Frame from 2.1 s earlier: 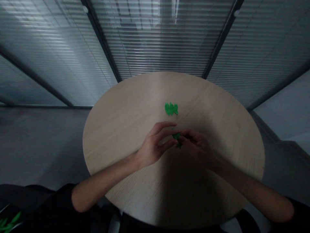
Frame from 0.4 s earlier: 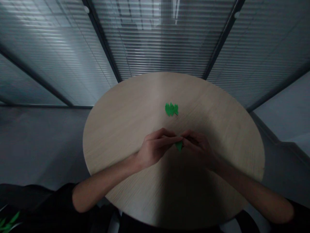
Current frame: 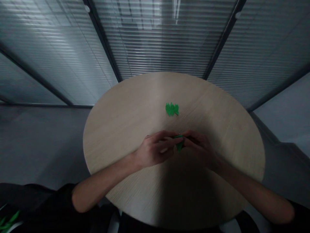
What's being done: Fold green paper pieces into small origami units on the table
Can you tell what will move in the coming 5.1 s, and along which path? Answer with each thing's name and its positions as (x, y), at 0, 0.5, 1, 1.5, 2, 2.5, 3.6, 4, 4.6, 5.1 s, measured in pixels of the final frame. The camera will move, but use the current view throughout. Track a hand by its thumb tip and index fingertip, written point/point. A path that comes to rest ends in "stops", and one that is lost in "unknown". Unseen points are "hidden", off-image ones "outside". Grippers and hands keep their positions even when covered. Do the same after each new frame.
left hand: (173, 147)/(181, 142) (173, 146)/(180, 140) (174, 145)/(179, 138) (175, 139)/(173, 140) (176, 138)/(175, 141) (177, 139)/(175, 141) (176, 137)/(174, 142) (176, 136)/(173, 142) (177, 138)/(172, 145) (177, 137)/(173, 142)

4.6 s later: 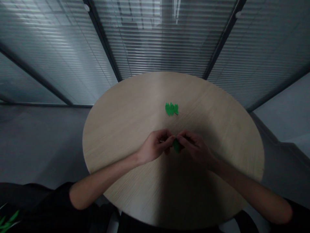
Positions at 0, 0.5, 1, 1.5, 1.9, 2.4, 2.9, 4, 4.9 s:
folded green paper piece: (176, 144) (175, 141) (176, 135) (175, 133) (174, 132) (175, 132) (176, 133) (176, 136) (175, 134)
left hand: (176, 137)/(172, 144) (176, 136)/(173, 142) (173, 136)/(172, 137) (171, 133)/(172, 132) (171, 133)/(171, 122) (172, 134)/(172, 123) (173, 135)/(174, 133) (170, 133)/(174, 135) (170, 132)/(171, 132)
right hand: (177, 136)/(177, 144) (178, 135)/(178, 141) (177, 137)/(176, 140) (179, 136)/(175, 136) (178, 136)/(173, 134) (178, 137)/(177, 133) (176, 138)/(178, 133) (180, 136)/(175, 134) (176, 141)/(179, 135)

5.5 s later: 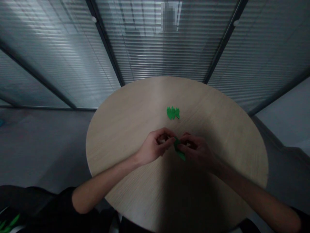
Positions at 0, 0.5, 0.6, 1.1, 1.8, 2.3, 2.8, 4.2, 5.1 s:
left hand: (176, 139)/(175, 139) (175, 141)/(175, 139) (175, 141)/(175, 140) (172, 143)/(173, 142) (172, 145)/(174, 144) (172, 145)/(174, 143) (172, 144)/(174, 143) (174, 143)/(176, 141) (176, 143)/(173, 145)

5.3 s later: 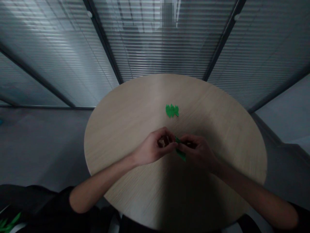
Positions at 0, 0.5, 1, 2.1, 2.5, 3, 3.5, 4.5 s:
left hand: (178, 144)/(174, 143) (177, 142)/(174, 144) (177, 141)/(172, 142) (175, 136)/(176, 138) (176, 140)/(177, 138) (176, 141)/(177, 140) (175, 144)/(173, 141) (173, 144)/(174, 144)

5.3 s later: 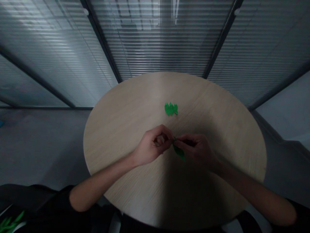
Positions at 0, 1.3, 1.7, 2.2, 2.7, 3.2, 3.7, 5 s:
folded green paper piece: (178, 150) (178, 146) (177, 147) (178, 146) (178, 146) (179, 144) (177, 144) (175, 144)
right hand: (174, 143)/(172, 145) (175, 141)/(174, 143) (175, 141)/(173, 144) (175, 140)/(173, 143) (175, 140)/(173, 142) (178, 136)/(176, 140) (177, 136)/(175, 139) (175, 141)/(174, 143)

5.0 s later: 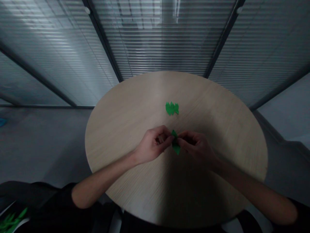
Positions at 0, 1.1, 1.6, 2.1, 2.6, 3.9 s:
folded green paper piece: (175, 143) (176, 140) (176, 140) (176, 140) (176, 140) (173, 134)
left hand: (174, 138)/(170, 141) (173, 136)/(171, 139) (174, 137)/(170, 140) (175, 138)/(170, 140) (176, 138)/(172, 140) (172, 132)/(171, 134)
right hand: (176, 140)/(175, 142) (177, 137)/(177, 140) (178, 137)/(177, 140) (178, 136)/(180, 141) (178, 136)/(180, 140) (184, 125)/(183, 125)

